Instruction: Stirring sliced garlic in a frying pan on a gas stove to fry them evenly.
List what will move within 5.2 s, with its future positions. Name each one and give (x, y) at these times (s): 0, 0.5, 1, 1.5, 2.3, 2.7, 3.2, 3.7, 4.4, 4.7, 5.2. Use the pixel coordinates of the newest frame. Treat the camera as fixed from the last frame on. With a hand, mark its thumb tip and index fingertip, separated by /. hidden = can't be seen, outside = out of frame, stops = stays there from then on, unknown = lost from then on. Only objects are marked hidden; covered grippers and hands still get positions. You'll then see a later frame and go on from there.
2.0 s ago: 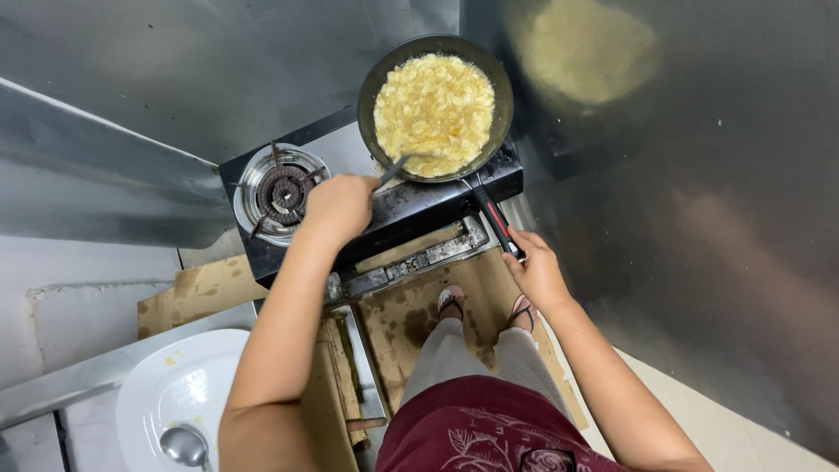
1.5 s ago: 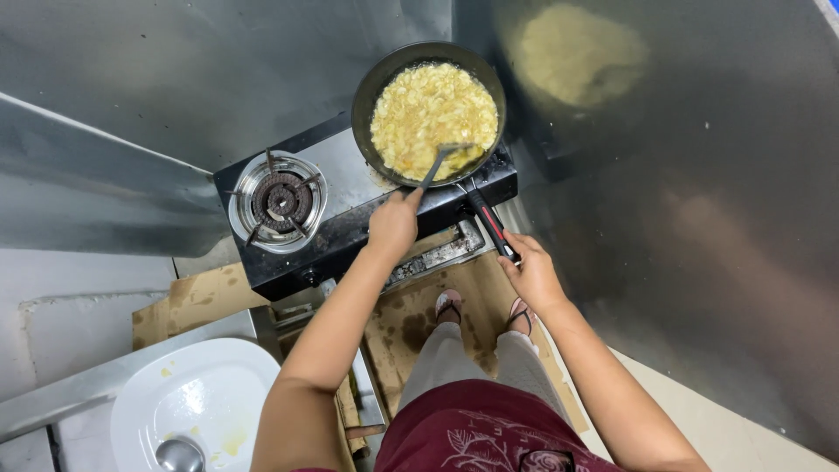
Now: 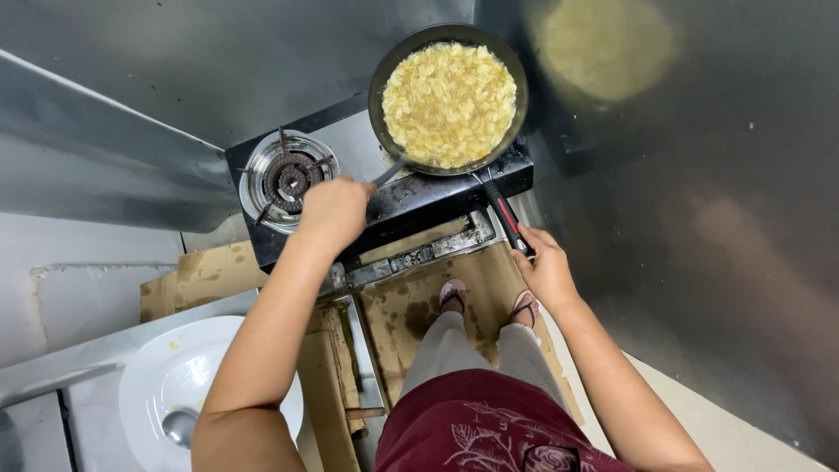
dark grey slotted spatula: (391, 172) (424, 133) (437, 160) (451, 149) (410, 133) (377, 111) (433, 129) (444, 146) (414, 160) (403, 160) (378, 126)
left hand: (360, 203)/(374, 198) (390, 191)/(400, 174) (410, 205)/(417, 190) (435, 202)/(439, 187) (390, 172)/(394, 164) (369, 144)/(372, 130) (400, 167)/(406, 158) (414, 190)/(419, 178) (390, 181)/(398, 175) (376, 175)/(385, 172) (368, 165)/(370, 155)

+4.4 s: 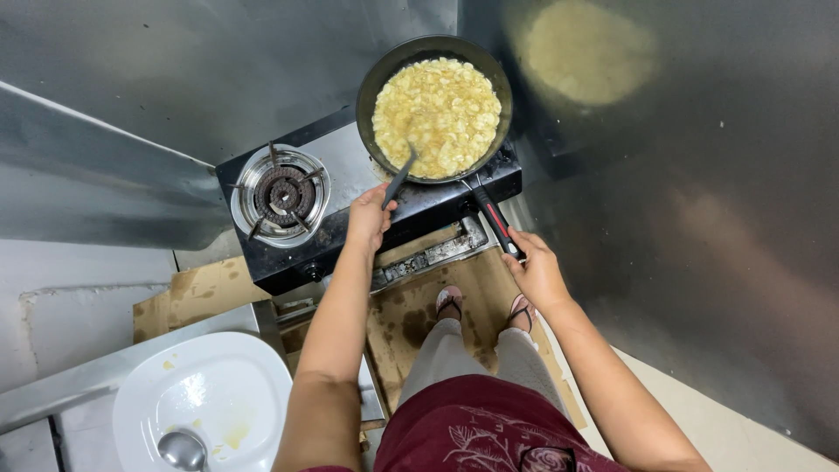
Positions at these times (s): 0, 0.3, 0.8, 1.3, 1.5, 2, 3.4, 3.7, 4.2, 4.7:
dark grey slotted spatula: (404, 169) (393, 170) (367, 137) (410, 149) (442, 166) (451, 146) (371, 146) (364, 140) (362, 121) (399, 154)
left hand: (381, 191)/(389, 185) (367, 186)/(376, 182) (359, 176)/(360, 166) (403, 208)/(403, 189) (413, 216)/(419, 200) (441, 194)/(442, 179) (370, 200)/(368, 187) (363, 193)/(362, 180) (362, 167)/(360, 154) (377, 183)/(383, 177)

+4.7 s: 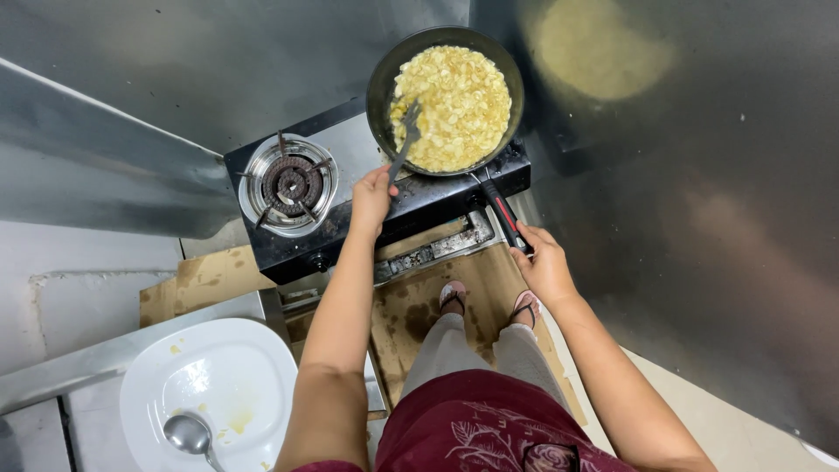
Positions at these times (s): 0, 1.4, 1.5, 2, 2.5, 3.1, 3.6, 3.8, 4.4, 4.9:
dark grey slotted spatula: (406, 146) (400, 120) (402, 136) (422, 170) (430, 95) (424, 115) (400, 149) (386, 171) (418, 111) (429, 104)
left hand: (384, 175)/(390, 168) (389, 181)/(391, 166) (383, 186)/(389, 174) (393, 216)/(397, 205) (407, 141)/(413, 131) (406, 161)/(407, 156) (369, 193)/(381, 183) (356, 204)/(368, 200) (392, 162)/(397, 147) (414, 148)/(417, 138)

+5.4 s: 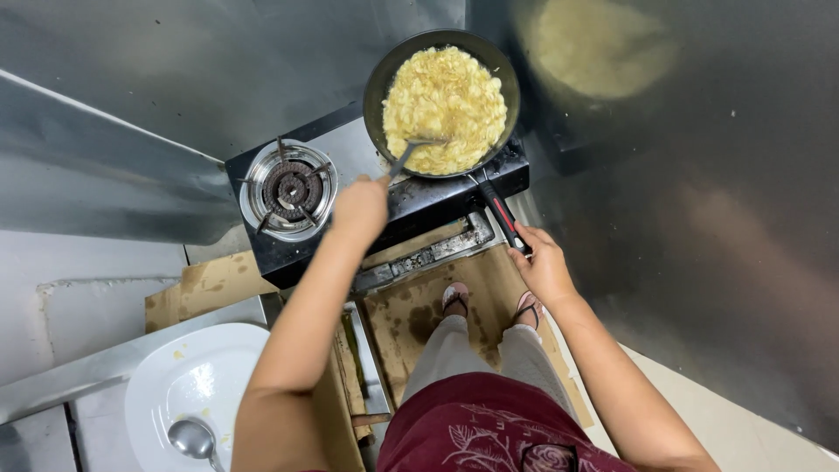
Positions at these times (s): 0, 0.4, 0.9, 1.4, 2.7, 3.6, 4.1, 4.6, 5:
dark grey slotted spatula: (405, 155) (404, 182) (432, 123) (435, 91) (411, 147) (421, 142) (397, 179) (418, 150) (419, 130)
left hand: (380, 197)/(390, 188) (373, 221)/(389, 211) (414, 173)/(419, 161) (420, 136)/(424, 124) (385, 192)/(394, 176) (406, 183)/(410, 183) (371, 206)/(380, 210) (405, 200)/(409, 182) (413, 172)/(412, 168)

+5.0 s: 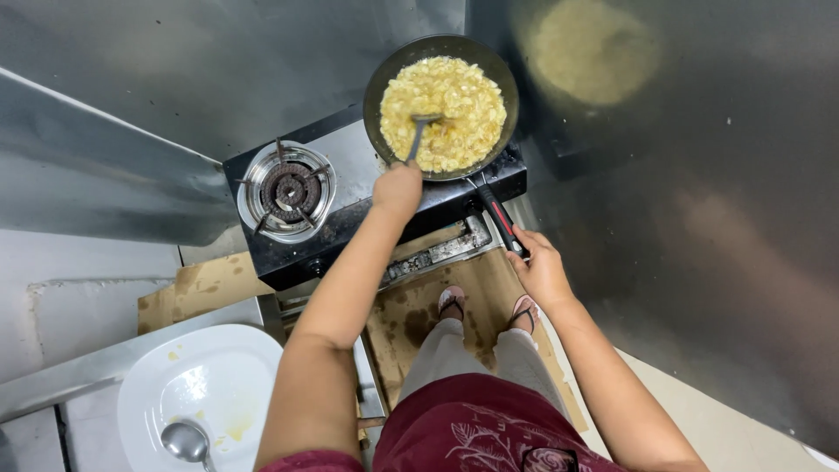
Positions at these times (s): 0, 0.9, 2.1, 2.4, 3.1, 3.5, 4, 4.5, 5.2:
dark grey slotted spatula: (418, 134) (429, 133) (416, 145) (433, 128) (422, 150) (414, 138) (406, 141) (417, 163) (431, 104)
left hand: (412, 174)/(410, 171) (423, 176)/(421, 181) (419, 192)/(419, 197) (424, 173)/(424, 175) (423, 201)/(423, 209) (415, 180)/(415, 186) (384, 175)/(389, 176) (393, 199)/(402, 187) (418, 145)/(423, 135)

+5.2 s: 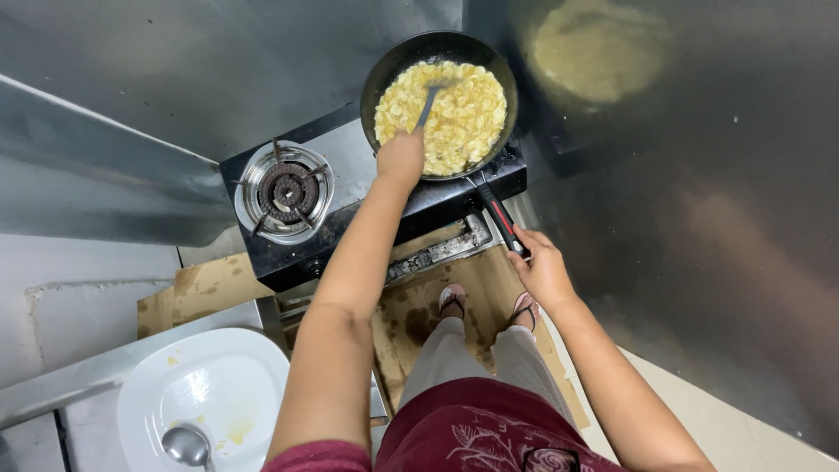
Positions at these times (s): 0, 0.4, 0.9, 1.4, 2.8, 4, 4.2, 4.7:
dark grey slotted spatula: (429, 102) (412, 151) (395, 174) (413, 97) (414, 174) (365, 113) (390, 135) (432, 130)
left hand: (417, 144)/(421, 134) (390, 201)/(398, 185) (367, 212)/(379, 204) (391, 148)/(400, 134) (383, 212)/(396, 204) (351, 152)/(355, 143) (366, 166)/(372, 160) (403, 183)/(409, 170)

